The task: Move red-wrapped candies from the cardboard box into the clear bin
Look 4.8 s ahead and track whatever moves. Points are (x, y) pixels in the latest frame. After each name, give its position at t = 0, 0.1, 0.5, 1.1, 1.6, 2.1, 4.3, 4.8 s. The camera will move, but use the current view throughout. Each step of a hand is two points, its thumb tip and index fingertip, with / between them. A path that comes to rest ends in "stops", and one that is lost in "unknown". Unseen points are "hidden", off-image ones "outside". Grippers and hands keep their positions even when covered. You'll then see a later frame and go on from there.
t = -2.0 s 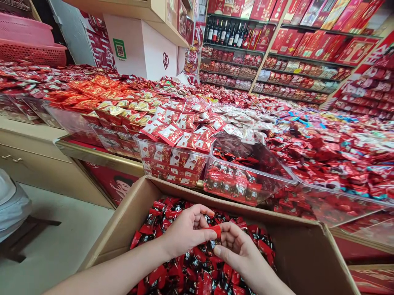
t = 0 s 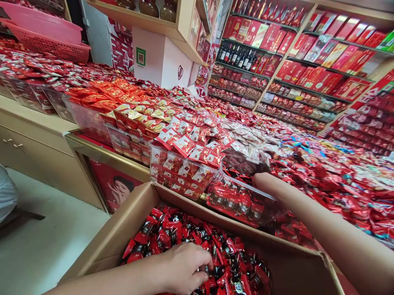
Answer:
left hand: (206, 278)/(212, 275) (202, 283)/(206, 278) outside outside (224, 264)/(221, 257) (219, 241)/(219, 251) unknown

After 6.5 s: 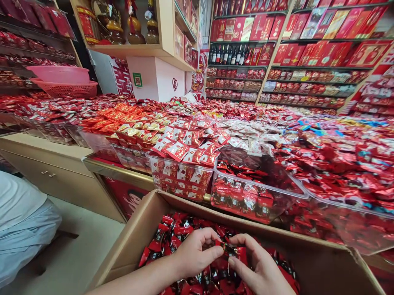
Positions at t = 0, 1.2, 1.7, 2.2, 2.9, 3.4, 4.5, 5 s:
red and black wrapped candy: hidden hidden hidden (225, 259) (230, 251) (224, 271) hidden hidden
left hand: (224, 251)/(222, 247) (203, 235)/(208, 234) (190, 207)/(195, 204) (226, 247)/(224, 239) (221, 257)/(222, 230) (217, 233)/(220, 227) (218, 275)/(221, 273) unknown
right hand: (232, 257)/(231, 246) (220, 167)/(226, 167) (226, 157)/(228, 160) unknown

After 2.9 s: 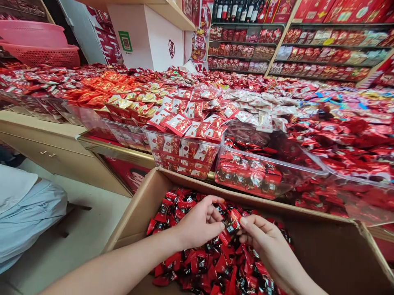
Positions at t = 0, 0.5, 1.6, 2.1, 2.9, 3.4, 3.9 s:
red and black wrapped candy: (233, 224) (226, 241) hidden hidden hidden hidden hidden
red and black wrapped candy: hidden hidden hidden hidden (228, 225) (230, 215) (222, 215)
left hand: (224, 228)/(224, 205) (220, 208)/(222, 202) (218, 242)/(221, 240) unknown
right hand: (241, 222)/(239, 226) (231, 247)/(237, 246) (227, 134)/(231, 137) (218, 235)/(218, 241) (233, 219)/(238, 225) (233, 219)/(233, 222) (238, 219)/(231, 216)

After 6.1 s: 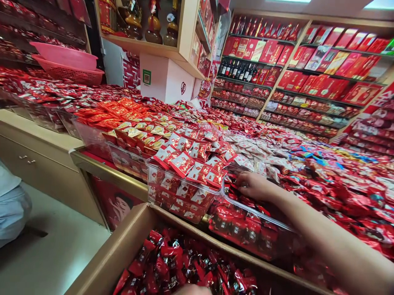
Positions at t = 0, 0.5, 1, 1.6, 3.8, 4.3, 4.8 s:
red and black wrapped candy: hidden hidden outside (222, 288) hidden hidden hidden
right hand: (241, 188)/(237, 188) (251, 171)/(245, 172) unknown

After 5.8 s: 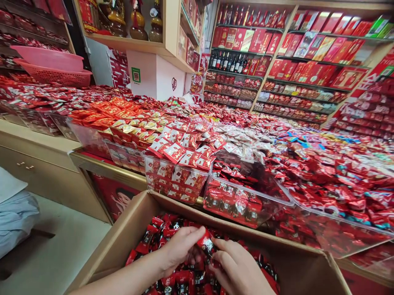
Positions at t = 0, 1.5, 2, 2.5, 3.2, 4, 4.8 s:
right hand: (217, 266)/(213, 259) (243, 175)/(242, 178) (245, 161)/(245, 164) (217, 256)/(216, 243) (224, 249)/(223, 253) (256, 171)/(257, 172) (251, 168)/(250, 170)

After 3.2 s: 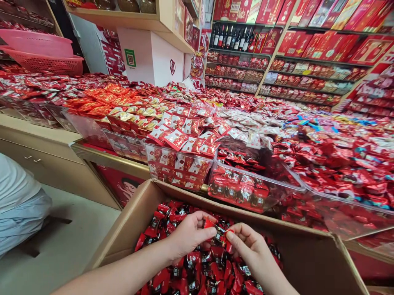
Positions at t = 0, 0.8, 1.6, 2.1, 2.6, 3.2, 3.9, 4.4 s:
left hand: (217, 230)/(215, 223) (206, 211)/(213, 225) (215, 254)/(214, 254) unknown
right hand: (229, 232)/(228, 236) (264, 155)/(264, 156) (256, 153)/(256, 155) (213, 264)/(209, 263) unknown

